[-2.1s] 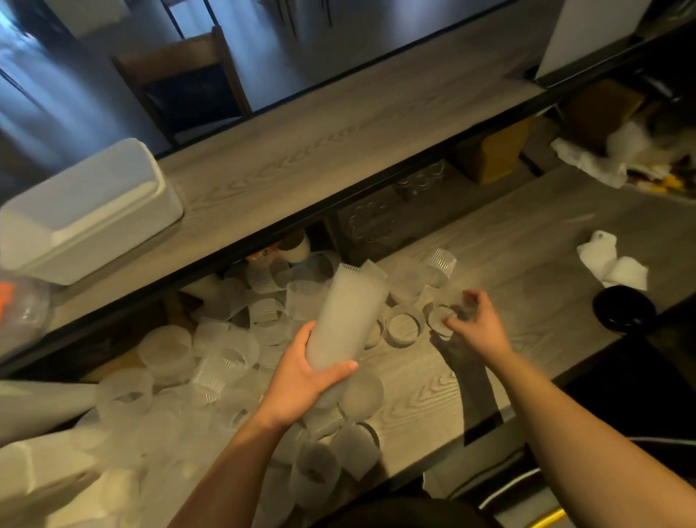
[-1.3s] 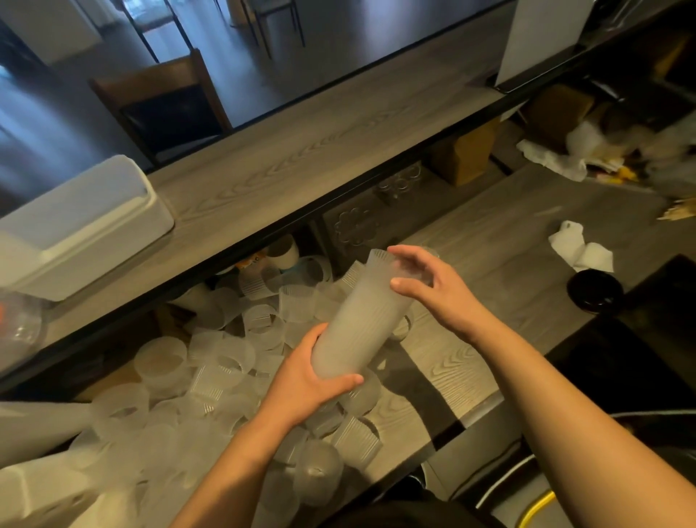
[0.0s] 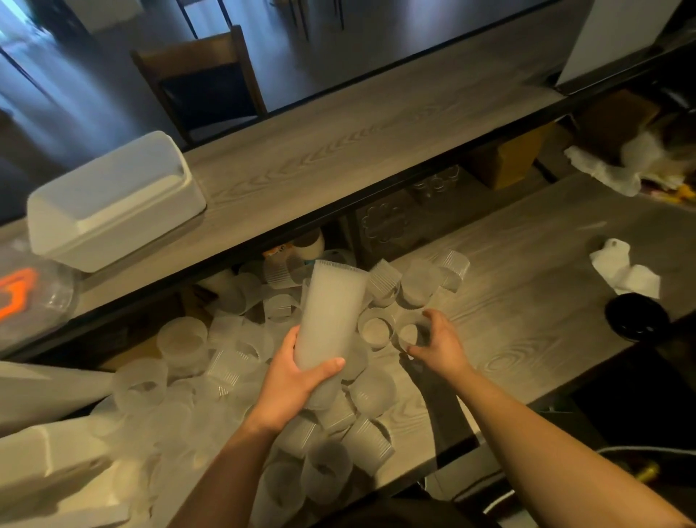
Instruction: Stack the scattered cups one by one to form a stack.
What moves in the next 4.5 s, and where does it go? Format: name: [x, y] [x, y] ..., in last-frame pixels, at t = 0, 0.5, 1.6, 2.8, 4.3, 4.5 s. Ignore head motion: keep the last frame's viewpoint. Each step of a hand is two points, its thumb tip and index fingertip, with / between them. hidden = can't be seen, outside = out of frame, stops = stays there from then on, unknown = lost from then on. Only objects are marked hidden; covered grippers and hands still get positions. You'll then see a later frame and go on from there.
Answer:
tall stack of translucent cups: [329, 322] [359, 329] [318, 324] [328, 324] [357, 305] [358, 300]
translucent ribbed plastic cup: [412, 331] [432, 283] hidden hidden hidden hidden
translucent ribbed plastic cup: [375, 328] [375, 328] [375, 328] [405, 292] hidden hidden
left hand: [346, 363]/[316, 324] [363, 377]/[336, 327] [325, 366]/[305, 330] [339, 367]/[312, 330] [367, 345]/[336, 312] [366, 339]/[335, 308]
right hand: [403, 348]/[422, 313] [437, 276]/[440, 265] [394, 316]/[405, 295] [412, 285]/[417, 274] [447, 255]/[474, 273] [444, 249]/[467, 272]

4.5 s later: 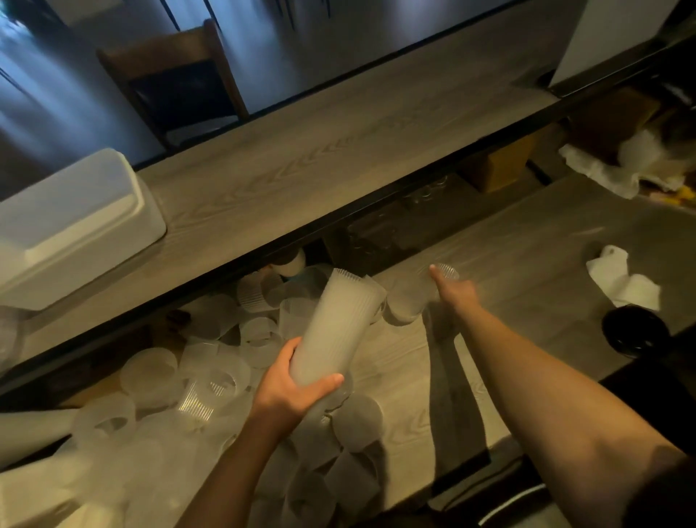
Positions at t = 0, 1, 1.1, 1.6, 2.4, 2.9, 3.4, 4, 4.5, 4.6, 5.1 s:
tall stack of translucent cups: [335, 332] [342, 341] [345, 344] [350, 345] [320, 348] [321, 344] [336, 349] [326, 345] [311, 346] [309, 346] [305, 346]
translucent ribbed plastic cup: [444, 278] [415, 277] [408, 273] [391, 295] hidden hidden hidden hidden hidden hidden hidden
translucent ribbed plastic cup: [406, 297] [406, 297] [406, 297] [407, 298] [409, 300] [407, 302] [384, 285] hidden hidden hidden hidden
translucent ribbed plastic cup: hidden hidden hidden hidden hidden hidden [387, 334] [387, 334] [399, 315] [397, 314] [404, 315]
left hand: [342, 380]/[311, 340] [344, 391]/[316, 344] [345, 396]/[316, 344] [343, 404]/[318, 346] [327, 401]/[295, 358] [327, 401]/[300, 353] [337, 403]/[312, 356] [326, 403]/[300, 354] [315, 404]/[290, 363] stops
right hand: [431, 264]/[457, 286] [425, 270]/[423, 258] [416, 266]/[413, 251] [376, 300]/[377, 271] [395, 300]/[433, 273] [402, 306]/[419, 285] [385, 283]/[385, 259] [368, 280]/[357, 279] [394, 332]/[420, 287] [393, 329]/[418, 286] [418, 302]/[416, 301]

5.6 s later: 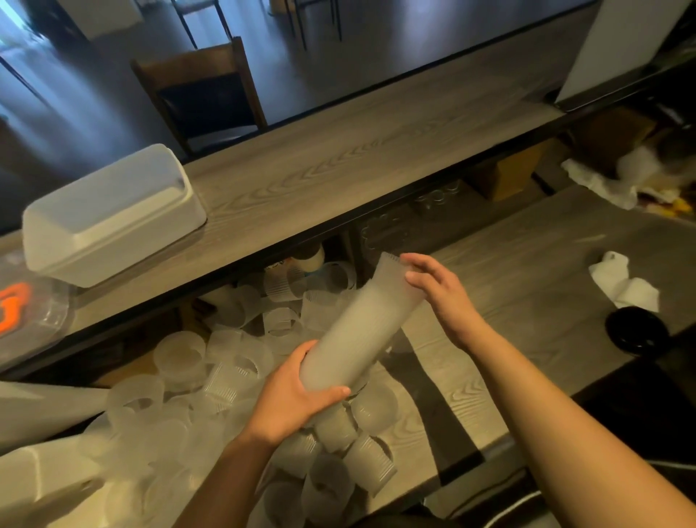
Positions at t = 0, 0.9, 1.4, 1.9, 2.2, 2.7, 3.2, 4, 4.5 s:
tall stack of translucent cups: [355, 335] [347, 346] [314, 340] [302, 341] [310, 336] [340, 344] [337, 347] [312, 336] [310, 338]
translucent ribbed plastic cup: [387, 292] [387, 292] [387, 292] [385, 293] [393, 287] [406, 268] hidden hidden hidden
translucent ribbed plastic cup: hidden hidden [357, 314] [357, 314] [357, 314] hidden hidden [367, 311] [398, 309]
left hand: [349, 390]/[324, 340] [347, 401]/[321, 354] [325, 392]/[296, 357] [305, 392]/[282, 365] [315, 388]/[288, 356] [334, 395]/[309, 347] [331, 403]/[308, 355] [316, 387]/[284, 359] [317, 390]/[286, 360]
right hand: [405, 273]/[397, 257] [375, 289]/[368, 285] [390, 297]/[412, 283] [376, 305]/[396, 281] [390, 288]/[405, 271] [418, 259]/[410, 250] [366, 292]/[356, 283] [373, 321]/[392, 277] [391, 306]/[412, 282]

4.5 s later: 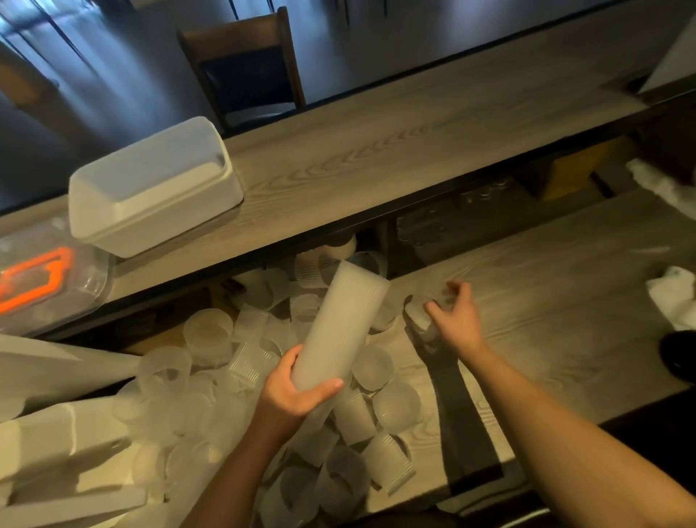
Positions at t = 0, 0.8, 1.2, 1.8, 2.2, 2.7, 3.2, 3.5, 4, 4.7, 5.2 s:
tall stack of translucent cups: [339, 330] [369, 348] [366, 359] [318, 366] [307, 403] [281, 423] [289, 433] [292, 440] [286, 428] [290, 438] [291, 431]
translucent ribbed plastic cup: [397, 404] [397, 404] [397, 404] [397, 404] [394, 409] [392, 417] [350, 368] [348, 382] hidden hidden hidden
translucent ribbed plastic cup: [387, 463] [387, 463] [387, 463] [387, 463] [387, 463] [387, 463] [387, 463] [387, 463] [387, 463] [384, 463] [404, 449]
left hand: [344, 384]/[313, 349] [354, 411]/[330, 351] [359, 422]/[335, 364] [321, 439]/[303, 384] [293, 483]/[284, 409] [258, 511]/[262, 422] [258, 527]/[262, 429] outside/[262, 435] [258, 519]/[263, 429] [262, 527]/[269, 436] [263, 518]/[268, 433]
right hand: [424, 304]/[447, 281] [429, 285]/[418, 265] [412, 296]/[395, 288] [393, 365]/[412, 350] [375, 389]/[421, 392] [382, 393]/[424, 382] [342, 373]/[368, 329] [344, 394]/[359, 344] [381, 411]/[413, 375] [376, 441]/[406, 457] [408, 441]/[423, 439]

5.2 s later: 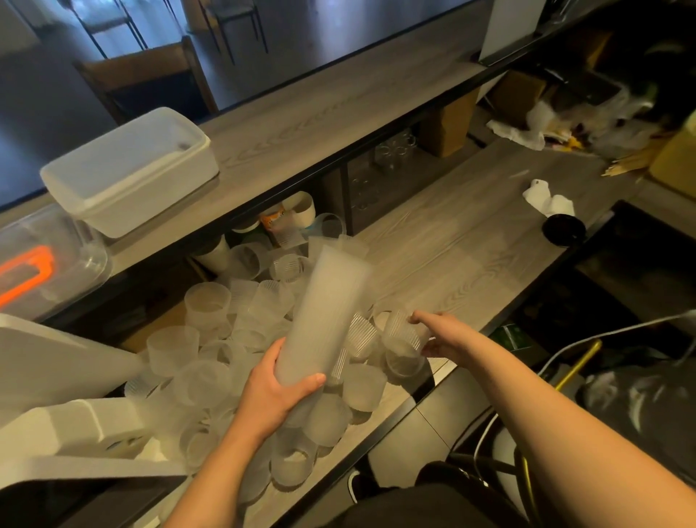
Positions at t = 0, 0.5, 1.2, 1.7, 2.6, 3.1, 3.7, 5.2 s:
tall stack of translucent cups: [322, 321] [334, 320] [348, 320] [337, 317] [349, 322] [346, 321] [316, 315] [326, 319]
translucent ribbed plastic cup: [405, 332] [405, 239] hidden hidden hidden hidden hidden hidden
translucent ribbed plastic cup: [405, 360] [405, 360] [405, 360] [403, 360] [434, 259] [391, 253] hidden hidden
translucent ribbed plastic cup: [385, 319] [385, 319] [385, 319] [385, 319] [385, 319] [385, 319] [390, 314] [365, 244]
left hand: [324, 380]/[300, 339] [331, 379]/[304, 328] [344, 380]/[315, 332] [341, 374]/[317, 338] [349, 383]/[321, 336] [343, 387]/[314, 336] [324, 372]/[298, 342] [320, 388]/[291, 340]
right hand: [406, 322]/[416, 324] [416, 241]/[407, 229] [393, 253]/[376, 255] [416, 369]/[418, 325] [434, 251]/[423, 245] [391, 247]/[379, 233] [393, 310]/[402, 279] [362, 243]/[360, 224]

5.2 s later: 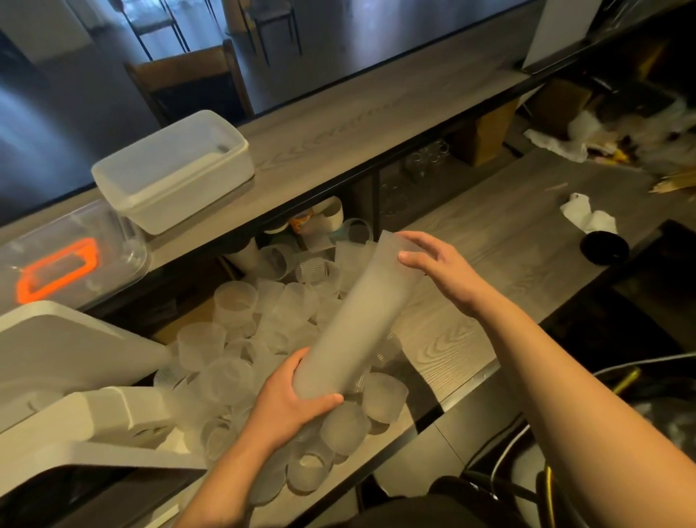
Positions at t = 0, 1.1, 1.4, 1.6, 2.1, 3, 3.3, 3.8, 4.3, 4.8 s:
tall stack of translucent cups: [352, 328] [322, 307] [315, 306] [319, 309] [333, 311] [335, 322] [348, 322] [336, 316] [320, 299] [319, 300]
translucent ribbed plastic cup: hidden [382, 305] [380, 304] [390, 287] [415, 247] [416, 245] [395, 255] hidden hidden hidden
left hand: [344, 397]/[317, 346] [329, 366]/[302, 334] [323, 362]/[297, 335] [326, 364]/[301, 336] [336, 369]/[311, 336] [334, 387]/[305, 343] [340, 393]/[312, 341] [338, 376]/[312, 340] [334, 352]/[311, 332] [334, 350]/[308, 332]
right hand: [395, 254]/[392, 234] [377, 289]/[404, 295] [369, 289]/[394, 289] [385, 274]/[395, 278] [416, 245]/[418, 238] [413, 257]/[413, 234] [392, 262]/[396, 230] [398, 243]/[387, 247] [390, 324]/[396, 278] [387, 296]/[401, 270]

